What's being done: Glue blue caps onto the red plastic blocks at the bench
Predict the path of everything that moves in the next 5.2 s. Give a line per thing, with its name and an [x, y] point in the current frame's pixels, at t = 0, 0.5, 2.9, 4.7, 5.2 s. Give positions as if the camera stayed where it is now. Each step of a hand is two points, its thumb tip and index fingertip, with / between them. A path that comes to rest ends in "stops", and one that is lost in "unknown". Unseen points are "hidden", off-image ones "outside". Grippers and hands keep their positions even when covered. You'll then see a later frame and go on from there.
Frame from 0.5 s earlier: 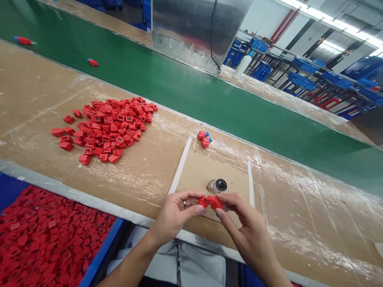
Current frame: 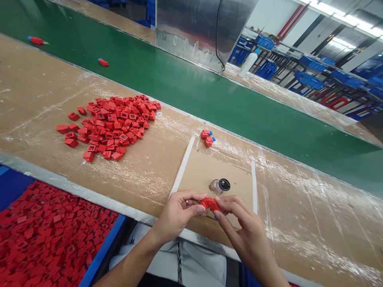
right hand: [219, 210]/[214, 208] [215, 214]/[211, 216] outside unknown

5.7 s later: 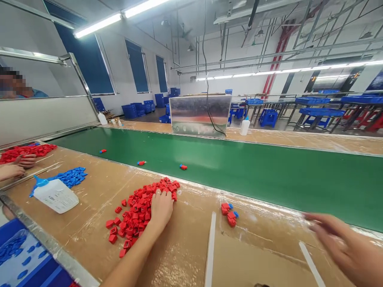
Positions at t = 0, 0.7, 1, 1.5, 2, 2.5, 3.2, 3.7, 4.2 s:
red block piece with blue cap: [183, 167] [189, 170] [194, 176] [220, 184] [254, 207] outside outside outside outside
left hand: [171, 199]/[172, 199] [174, 205]/[176, 203] [185, 233]/[191, 233] outside/[200, 286] outside outside outside outside outside
right hand: [302, 221]/[295, 213] [189, 176]/[190, 173] [195, 180]/[196, 176] [218, 184]/[220, 180] [244, 194]/[248, 197] outside outside outside outside

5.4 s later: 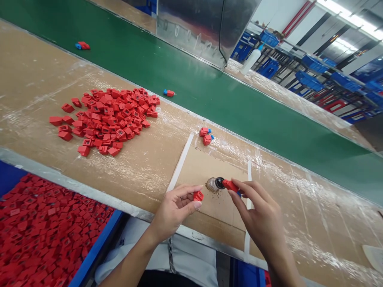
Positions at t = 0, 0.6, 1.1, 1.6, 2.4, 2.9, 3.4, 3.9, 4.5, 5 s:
red plastic block: [198, 196] [200, 197] [200, 198] [201, 198] [197, 203] hidden hidden hidden hidden [290, 218]
red block piece with blue cap: [231, 187] [235, 185] [213, 198] [211, 200] [206, 206] hidden hidden hidden hidden [299, 224]
red plastic block: hidden hidden hidden hidden hidden hidden hidden hidden [145, 159] [190, 183]
red block piece with blue cap: [169, 93] [169, 93] [169, 93] [169, 93] [169, 93] [169, 93] [169, 93] [212, 106] [271, 152] [300, 220]
left hand: [202, 202]/[204, 188] [203, 204]/[202, 191] [204, 205]/[204, 192] [205, 205]/[206, 193] [208, 208]/[209, 203] [174, 176]/[177, 168] [143, 127]/[146, 131] [127, 138]/[140, 142] [147, 156]/[153, 160] [192, 186]/[192, 181]
right hand: [233, 190]/[232, 181] [236, 189]/[235, 180] [218, 204]/[215, 192] [214, 205]/[210, 196] [212, 208]/[206, 211] unknown

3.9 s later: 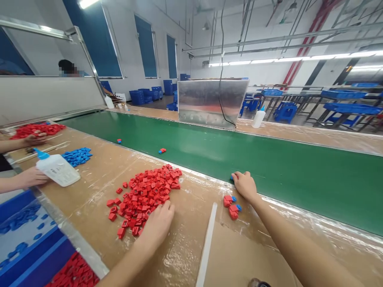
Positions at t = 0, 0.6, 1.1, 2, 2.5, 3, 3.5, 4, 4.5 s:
red plastic block: hidden [176, 239] outside outside outside outside outside outside outside
red block piece with blue cap: [233, 179] [313, 250] outside outside outside outside outside outside outside
left hand: [161, 214]/[172, 215] [177, 235]/[183, 240] outside outside outside outside outside outside outside
right hand: [231, 175]/[233, 174] [302, 239]/[302, 242] outside outside outside outside outside outside outside

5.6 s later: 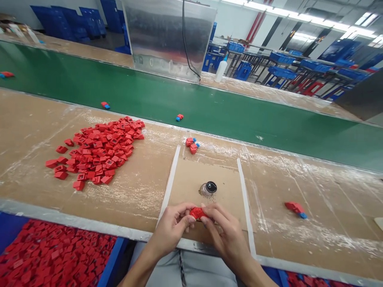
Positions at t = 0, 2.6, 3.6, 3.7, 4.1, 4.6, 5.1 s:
red plastic block: hidden [163, 181] [177, 194] [187, 200] [193, 205] stops
red block piece with blue cap: [180, 117] [180, 117] [243, 178] [240, 185] [224, 191] [216, 193] [213, 194]
left hand: [196, 215]/[201, 210] [164, 182]/[164, 176] [179, 198]/[175, 192] [191, 206]/[187, 196] [195, 209]/[194, 198] stops
right hand: [206, 217]/[198, 219] [269, 156]/[263, 157] [243, 180]/[239, 175] [241, 189]/[236, 182] [225, 194]/[222, 186] [217, 193]/[214, 192] [216, 195]/[213, 196]

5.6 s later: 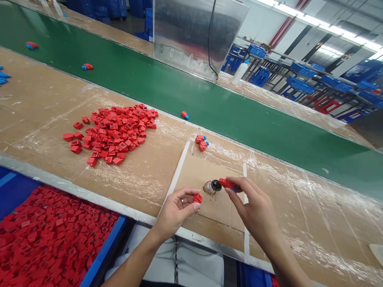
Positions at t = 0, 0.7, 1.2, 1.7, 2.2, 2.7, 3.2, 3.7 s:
red plastic block: [197, 199] [201, 200] [201, 203] [200, 207] [202, 206] hidden hidden hidden
red block piece with blue cap: [227, 184] [217, 200] [209, 204] [210, 207] [228, 216] hidden hidden hidden
red block piece with blue cap: [185, 116] [185, 116] [185, 116] [185, 116] [185, 116] [185, 116] [185, 116] [231, 116]
left hand: [201, 204]/[200, 192] [204, 207]/[204, 196] [204, 209]/[206, 200] [205, 210]/[206, 205] [207, 211]/[207, 201] [135, 142]/[136, 140] [147, 140]/[146, 142] [161, 168]/[162, 169]
right hand: [228, 186]/[225, 181] [214, 206]/[212, 197] [212, 209]/[208, 209] [209, 212]/[205, 215] [210, 208]/[204, 208] unknown

